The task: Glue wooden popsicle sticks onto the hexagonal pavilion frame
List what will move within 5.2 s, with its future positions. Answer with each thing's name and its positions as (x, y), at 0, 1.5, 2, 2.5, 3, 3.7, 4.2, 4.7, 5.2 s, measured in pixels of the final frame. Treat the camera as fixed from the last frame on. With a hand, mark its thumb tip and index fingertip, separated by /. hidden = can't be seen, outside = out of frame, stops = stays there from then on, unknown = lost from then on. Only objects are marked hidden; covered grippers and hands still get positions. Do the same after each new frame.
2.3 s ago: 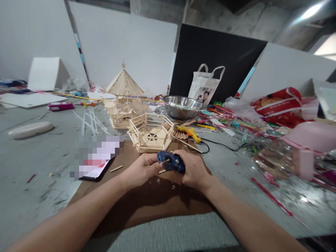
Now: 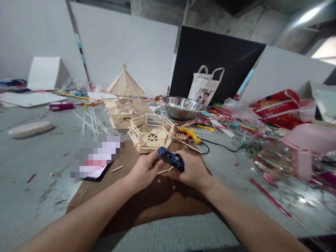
dark blue cutting pliers: (171, 159) (185, 144) (191, 143) (206, 149) stops
thin wooden stick: (159, 160) (160, 152) (157, 148) (164, 154) (156, 138) (152, 135) stops
left hand: (165, 160)/(167, 161) (163, 153)/(163, 160) (156, 152)/(157, 148) (158, 155)/(158, 156) (148, 142)/(151, 128) (147, 137)/(145, 134) stops
right hand: (178, 168)/(174, 158) (185, 151)/(187, 144) (187, 148)/(196, 143) (169, 154)/(167, 150) (164, 137)/(164, 138) (162, 136)/(162, 136) (161, 138)/(163, 134) (163, 137)/(164, 135) (162, 136)/(164, 137)

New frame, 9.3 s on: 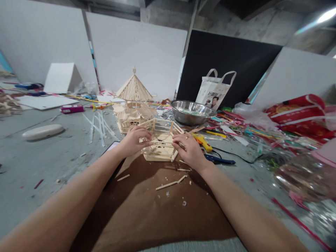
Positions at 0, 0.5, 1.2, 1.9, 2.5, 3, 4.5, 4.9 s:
dark blue cutting pliers: (218, 160) (218, 160) (218, 160) (218, 160) (218, 160) (218, 160) (209, 155) (191, 160)
thin wooden stick: (163, 143) (163, 143) (163, 143) (163, 143) (163, 143) (163, 143) (162, 173) (171, 163)
left hand: (153, 143)/(151, 142) (154, 144)/(152, 142) (154, 143)/(151, 142) (153, 143)/(151, 143) (153, 143)/(151, 142) (154, 143)/(151, 143) (168, 161)/(165, 163) (170, 167)/(169, 169)
right hand: (173, 144)/(173, 145) (175, 144)/(174, 146) (175, 144)/(174, 145) (175, 144)/(173, 143) (174, 144)/(174, 145) (174, 144)/(173, 144) (218, 166)/(212, 151) (197, 172)/(190, 153)

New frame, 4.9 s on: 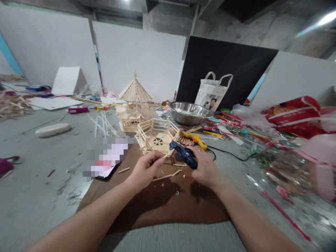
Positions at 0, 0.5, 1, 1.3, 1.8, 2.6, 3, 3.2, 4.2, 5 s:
dark blue cutting pliers: (184, 155) (176, 163) (175, 163) (176, 162) (175, 162) (174, 161) (173, 161) (174, 161) stops
left hand: (165, 159)/(164, 161) (167, 164)/(170, 165) (167, 163)/(172, 162) (167, 163)/(172, 163) (166, 163)/(168, 165) (167, 161)/(167, 164) (166, 159)/(165, 165) (166, 159)/(164, 164) (169, 164)/(171, 169) (170, 164)/(169, 171)
right hand: (190, 166)/(184, 148) (183, 172)/(177, 159) (181, 173)/(177, 159) (182, 173)/(177, 159) (185, 174)/(178, 163) (181, 171)/(180, 166) (181, 170)/(180, 166) (182, 170)/(180, 166) (181, 174)/(177, 161) (184, 172)/(180, 167)

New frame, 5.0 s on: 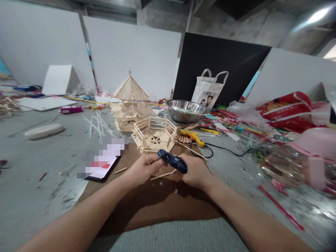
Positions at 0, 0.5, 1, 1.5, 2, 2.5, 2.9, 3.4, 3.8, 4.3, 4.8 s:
dark blue cutting pliers: (173, 161) (192, 142) (195, 146) (200, 143) stops
thin wooden stick: (160, 160) (164, 156) (167, 146) (169, 138) (159, 138) stops
left hand: (167, 162)/(166, 170) (164, 159)/(164, 163) (159, 142)/(157, 144) (162, 137)/(160, 138) (153, 140)/(157, 131) (149, 140)/(147, 138) stops
right hand: (182, 170)/(178, 164) (188, 148)/(194, 141) (191, 152)/(199, 148) (179, 142)/(179, 134) (167, 138)/(167, 139) (168, 138)/(168, 139) (168, 139)/(168, 139) (167, 139)/(169, 136) (167, 138)/(169, 138) stops

